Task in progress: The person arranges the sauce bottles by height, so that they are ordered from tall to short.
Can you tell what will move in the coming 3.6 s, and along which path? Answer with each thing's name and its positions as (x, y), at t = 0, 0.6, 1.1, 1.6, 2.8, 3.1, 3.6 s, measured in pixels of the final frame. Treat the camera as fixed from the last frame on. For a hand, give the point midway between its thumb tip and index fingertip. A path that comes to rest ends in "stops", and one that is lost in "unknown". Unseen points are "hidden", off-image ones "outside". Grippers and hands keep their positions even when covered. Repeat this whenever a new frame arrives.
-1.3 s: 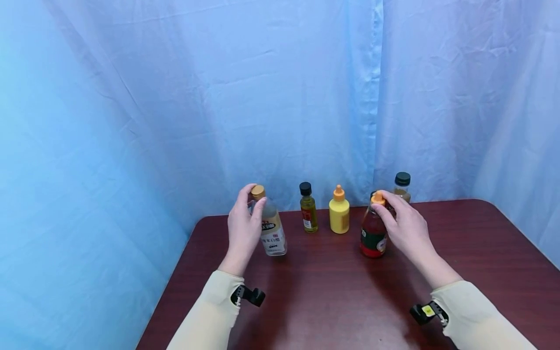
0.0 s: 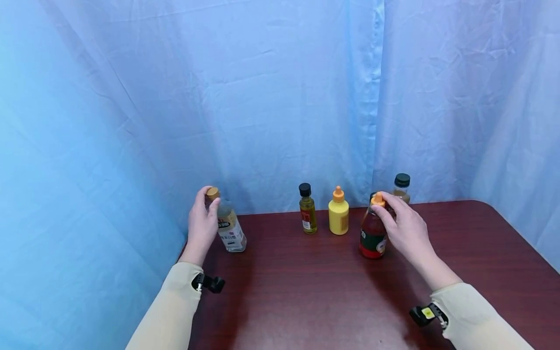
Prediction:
red sauce bottle with orange nozzle: (374, 229) (374, 229) (373, 229) (374, 229) (372, 229) (372, 230) (356, 228)
right hand: (379, 199) (379, 199) (379, 199) (379, 198) (377, 200) (375, 200) (358, 198)

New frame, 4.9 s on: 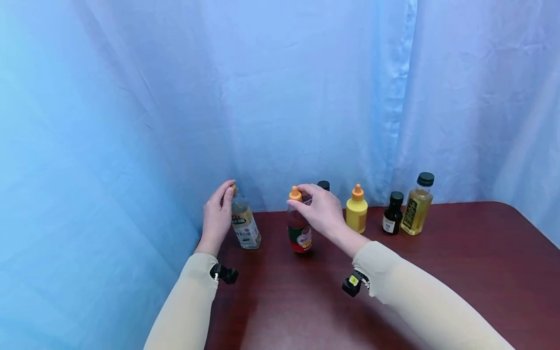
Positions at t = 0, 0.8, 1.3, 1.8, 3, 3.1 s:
red sauce bottle with orange nozzle: (299, 224) (278, 222) (273, 223) stops
right hand: (295, 195) (272, 196) (267, 199) (268, 198) (278, 193) (284, 189)

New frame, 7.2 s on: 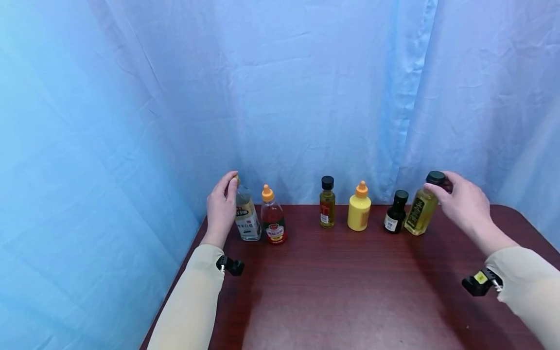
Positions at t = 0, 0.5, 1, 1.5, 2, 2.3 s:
square olive oil bottle with green cap: (423, 205) (429, 198) (426, 189) (405, 189) (377, 197) (358, 202)
right hand: (434, 178) (436, 170) (432, 161) (411, 162) (380, 168) (360, 175)

